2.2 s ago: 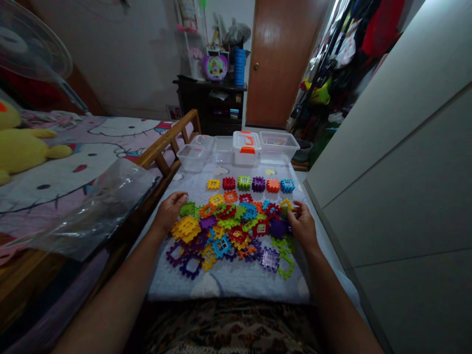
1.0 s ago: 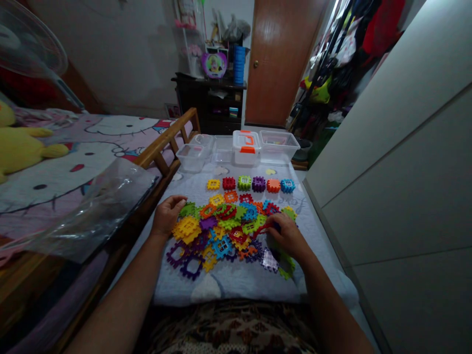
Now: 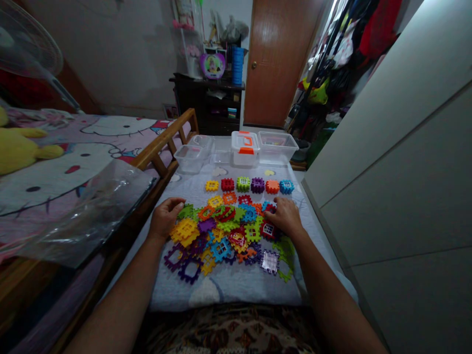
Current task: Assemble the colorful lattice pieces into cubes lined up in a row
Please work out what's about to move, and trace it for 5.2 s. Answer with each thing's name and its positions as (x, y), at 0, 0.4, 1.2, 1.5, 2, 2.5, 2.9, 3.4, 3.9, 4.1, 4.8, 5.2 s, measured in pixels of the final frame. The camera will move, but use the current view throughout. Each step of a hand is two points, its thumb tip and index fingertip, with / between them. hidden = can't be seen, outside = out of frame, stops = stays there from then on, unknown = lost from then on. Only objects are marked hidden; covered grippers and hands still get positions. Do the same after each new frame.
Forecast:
red window lattice piece: (268, 230) (268, 230) (268, 234) (267, 233) (267, 233) (267, 232) (268, 231) (271, 220) (229, 183) stops
red lattice piece: (271, 208) (271, 204) (267, 229) (267, 229) (267, 229) (267, 228) (267, 228) (270, 216) (228, 180) stops
right hand: (268, 211)/(274, 205) (267, 208)/(271, 201) (265, 236)/(268, 224) (264, 239)/(268, 223) (264, 237)/(266, 222) (265, 237)/(267, 219) (266, 235)/(268, 224) (266, 224)/(268, 210) (229, 189)/(231, 178) (225, 188)/(228, 178) stops

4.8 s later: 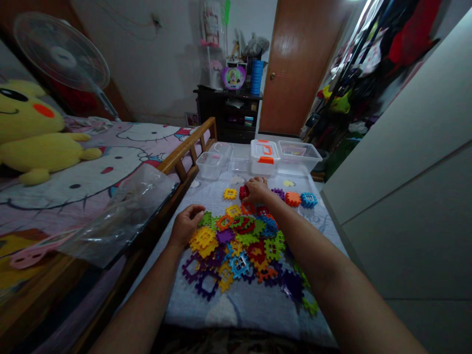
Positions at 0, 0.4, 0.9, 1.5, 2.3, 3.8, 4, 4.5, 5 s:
yellow window lattice piece: (204, 240) (204, 240) (204, 240) (204, 240) (204, 240) (204, 240) (209, 241) (208, 242) (203, 220)
left hand: (204, 213)/(204, 211) (204, 213)/(204, 211) (204, 213)/(205, 212) (207, 236)/(207, 225) (218, 225)/(222, 219) (212, 239)/(214, 224) (211, 259)/(216, 234) (209, 236)/(210, 239) (204, 225)/(209, 213)
right hand: (243, 202)/(246, 189) (243, 200)/(246, 190) (264, 198)/(265, 185) (304, 229)/(303, 224) (306, 228)/(306, 226) stops

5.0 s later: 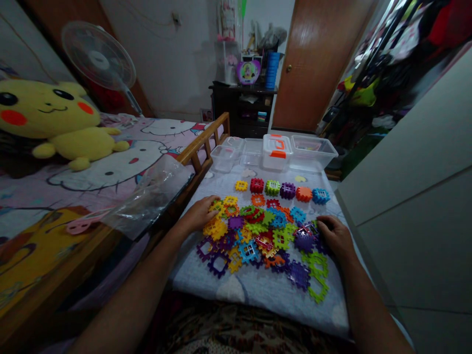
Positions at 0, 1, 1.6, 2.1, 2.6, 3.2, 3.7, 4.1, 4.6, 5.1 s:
yellow window lattice piece: (216, 207) (217, 210) (230, 199) (232, 199) stops
left hand: (216, 212)/(221, 202) (214, 219)/(217, 205) (225, 207)/(228, 197) (227, 208)/(231, 200) (229, 209)/(233, 197) (225, 209)/(234, 197) (227, 207)/(235, 197) (231, 209)/(238, 199) stops

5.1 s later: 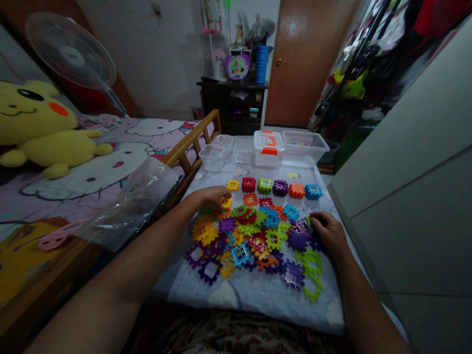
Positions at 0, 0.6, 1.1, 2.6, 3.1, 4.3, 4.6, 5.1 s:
yellow lattice piece: (226, 203) (227, 202) (232, 184) (235, 184) hidden hidden hidden hidden
yellow window lattice piece: (226, 201) (227, 200) (233, 182) stops
left hand: (221, 212)/(232, 201) (220, 211)/(230, 202) (229, 193)/(231, 180) (231, 192)/(235, 184) (226, 193)/(232, 174) (239, 206)/(248, 206) (237, 205)/(242, 207) (235, 205)/(238, 207)

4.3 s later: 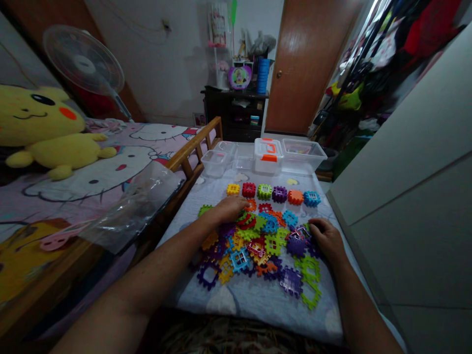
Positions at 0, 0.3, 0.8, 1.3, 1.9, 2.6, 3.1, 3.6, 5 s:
orange lattice piece: (250, 206) (246, 206) (241, 207) (232, 217) (231, 207) (214, 199) (215, 201) (213, 200) hidden
orange lattice piece: (222, 216) (222, 216) (222, 216) (222, 216) (222, 216) (222, 216) (222, 216) (223, 215) (221, 200)
left hand: (239, 211)/(248, 211) (237, 210)/(242, 212) (235, 210)/(238, 212) (224, 203)/(226, 203) (228, 211)/(234, 210) (212, 204)/(214, 193) (213, 210)/(217, 200) (221, 221)/(225, 216) (221, 207)/(224, 197)

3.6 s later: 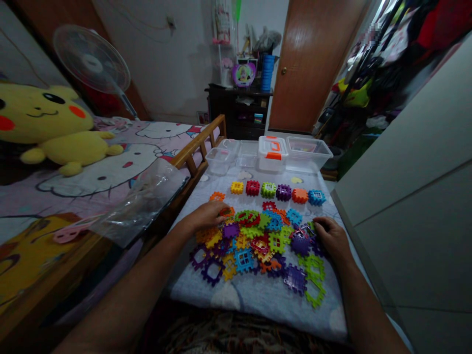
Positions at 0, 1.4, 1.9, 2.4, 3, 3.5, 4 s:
orange lattice piece: (217, 197) hidden hidden (220, 198) (220, 198) (240, 200) (245, 203)
orange lattice piece: (226, 212) (225, 197) (222, 197) (220, 196) (220, 196) (240, 198) (245, 201)
left hand: (224, 218)/(229, 214) (224, 204)/(228, 195) unknown

